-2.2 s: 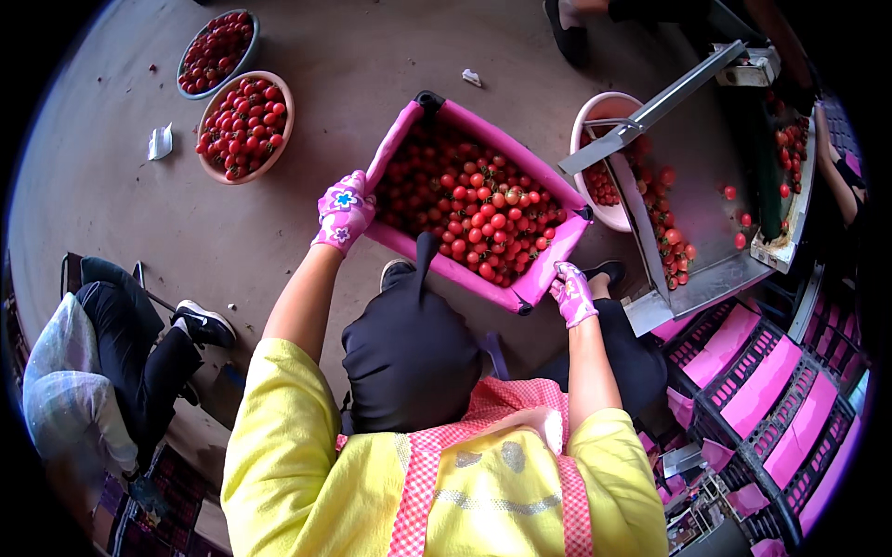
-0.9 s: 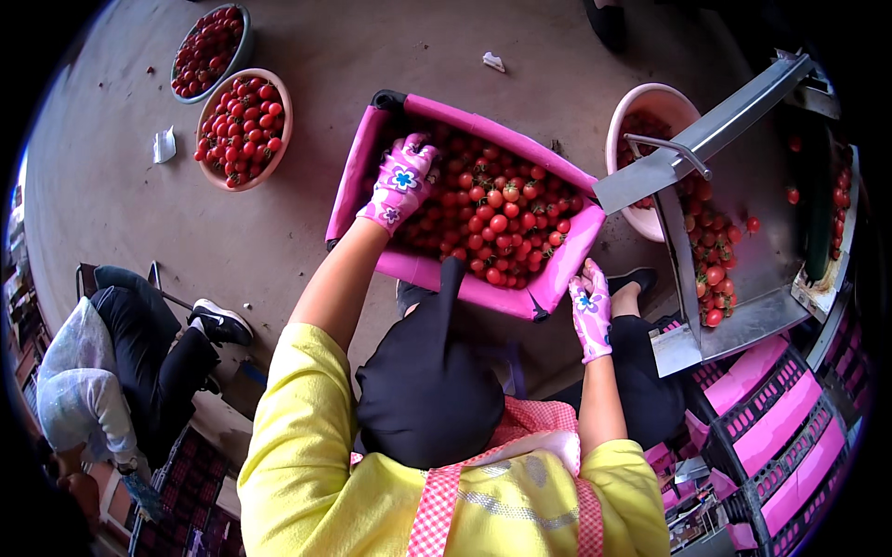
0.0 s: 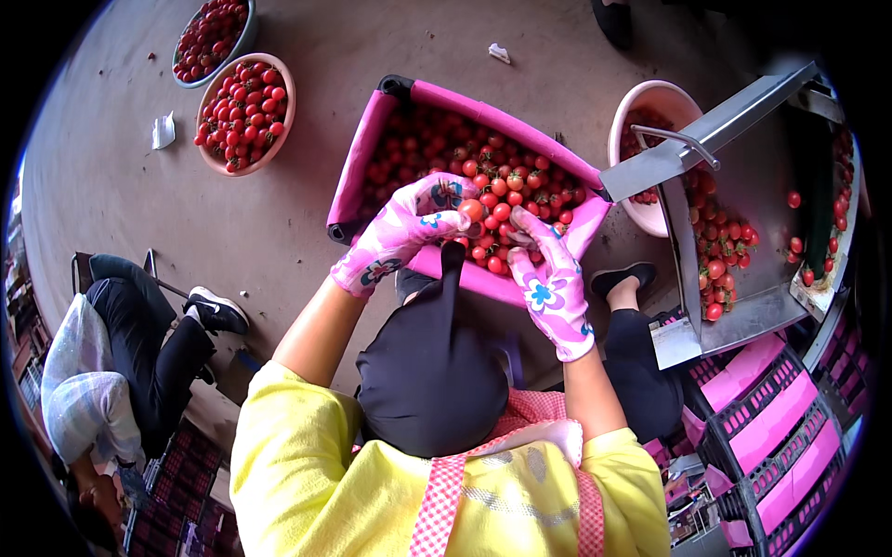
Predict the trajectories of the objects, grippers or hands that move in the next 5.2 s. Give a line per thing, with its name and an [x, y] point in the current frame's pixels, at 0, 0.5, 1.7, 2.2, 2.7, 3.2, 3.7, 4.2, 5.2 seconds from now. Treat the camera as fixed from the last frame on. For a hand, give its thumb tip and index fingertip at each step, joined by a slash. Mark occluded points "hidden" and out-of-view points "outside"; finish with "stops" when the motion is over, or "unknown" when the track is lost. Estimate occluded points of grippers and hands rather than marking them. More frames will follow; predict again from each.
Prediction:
pink-lined black crate: [467, 188] [467, 188] [341, 236] [300, 307] hidden hidden hidden hidden hidden
pink-lined black crate: hidden hidden hidden hidden hidden hidden hidden [798, 496] [482, 223]
handful of cherry tomatoes: [461, 205] [503, 257] hidden hidden hidden hidden hidden hidden hidden
left hand: [467, 220]/[471, 192] [502, 273]/[523, 219] [298, 306]/[284, 306] [306, 338]/[302, 338] [380, 224]/[371, 213] [347, 303]/[344, 291] [682, 485]/[695, 486] unknown
right hand: [514, 254]/[519, 214] [521, 242]/[511, 210] [433, 197]/[441, 163] [567, 327]/[574, 299] unknown

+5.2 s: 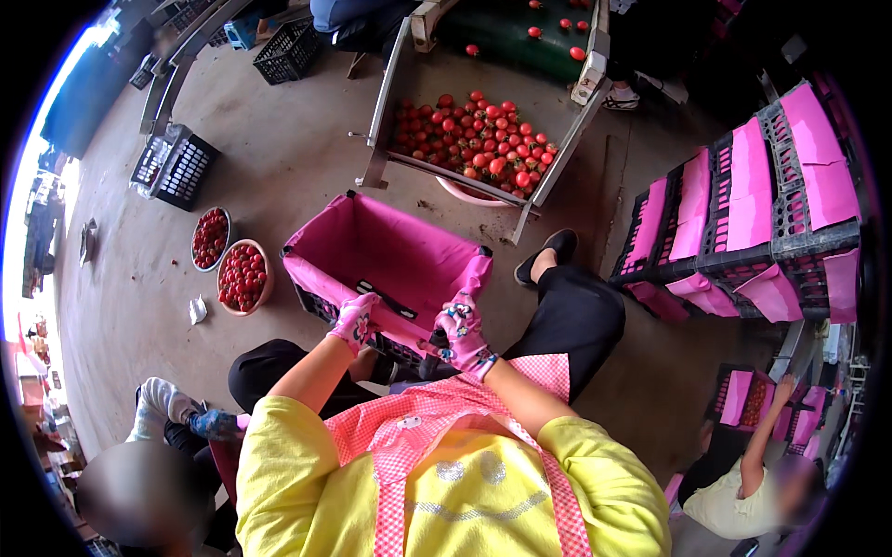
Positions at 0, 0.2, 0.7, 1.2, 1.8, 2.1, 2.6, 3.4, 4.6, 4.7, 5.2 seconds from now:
pink-lined black crate: [387, 272] [414, 263] [430, 261] [427, 256] [427, 249] stops
pile of cherry tomatoes: [474, 142] [474, 142] [474, 142] [474, 142] [474, 142] [474, 142] [460, 143] [465, 151] [463, 164] stops
left hand: [374, 295]/[378, 298] [406, 295]/[405, 297] [429, 304]/[429, 304] [415, 285]/[418, 290] [363, 138]/[355, 146] [355, 187]/[360, 195] [357, 213]/[360, 211] [361, 218]/[360, 210] [364, 216]/[356, 211] stops
right hand: [423, 345]/[438, 324] [461, 335]/[467, 315] [485, 326]/[486, 305] [475, 337]/[482, 304] [466, 323]/[467, 307] [455, 281]/[453, 268] [477, 187]/[482, 160] [450, 160]/[458, 132] [504, 195]/[513, 174] [530, 167]/[538, 150] [567, 220]/[575, 204]

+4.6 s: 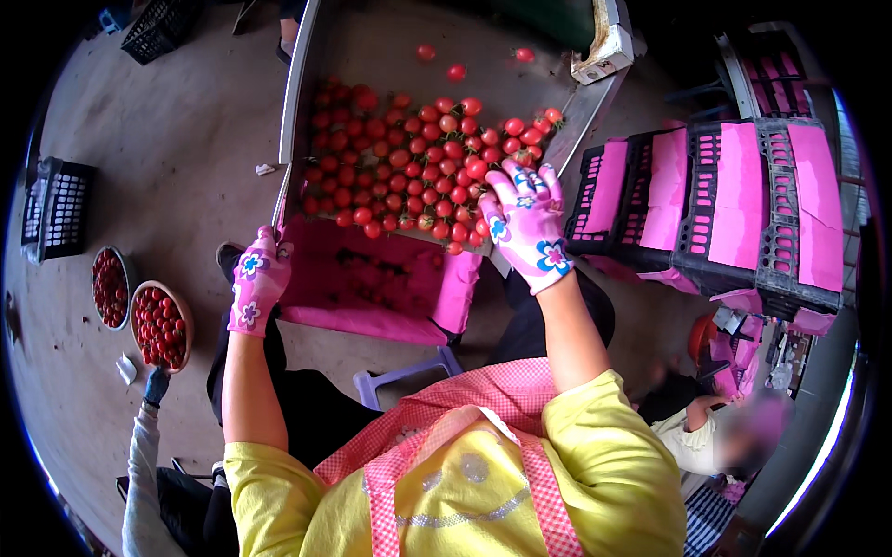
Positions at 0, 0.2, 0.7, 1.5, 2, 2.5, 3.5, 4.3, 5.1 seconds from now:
metal chute gate with lever: [397, 191] [402, 189] [401, 189] [396, 180] [400, 181] [415, 195] [401, 175] [403, 175] [402, 196]
pile of cherry tomatoes: [421, 164] [426, 163] [419, 163] [419, 163] [419, 163] [446, 166] [458, 220] [395, 275] [395, 275]
left hand: [286, 245]/[272, 237] [288, 244]/[274, 235] [291, 242]/[277, 238] [291, 244]/[277, 241] [294, 238]/[280, 234] [294, 246]/[277, 238] [293, 242]/[279, 229] [293, 239]/[281, 232] [271, 213]/[271, 215]
right hand: [479, 205]/[489, 173] [516, 170]/[525, 144] [557, 234]/[566, 215] [454, 293]/[462, 291] [412, 257]/[405, 234] [333, 181]/[328, 134] [480, 193]/[494, 168] [442, 246]/[448, 226] [442, 323]/[441, 318]

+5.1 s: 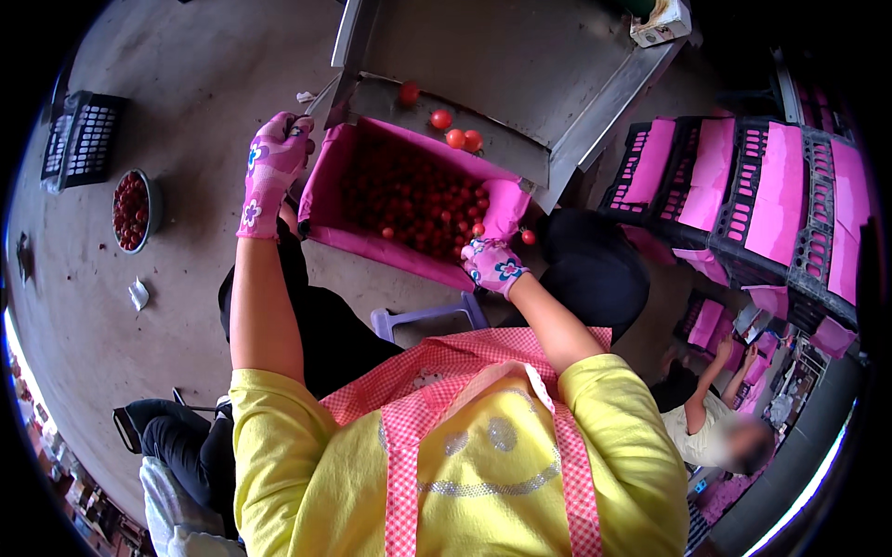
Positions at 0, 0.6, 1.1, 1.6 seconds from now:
pink-lined black crate: [414, 202] [414, 202] [414, 202] [380, 236]
metal chute gate with lever: [449, 123] [472, 119] stops
left hand: [310, 125]/[310, 128] [306, 121]/[309, 111] [366, 247]/[366, 252] [364, 258]/[370, 263]
right hand: [471, 265]/[470, 260] [583, 259]/[584, 241] [553, 281]/[554, 276] [539, 248]/[539, 243]

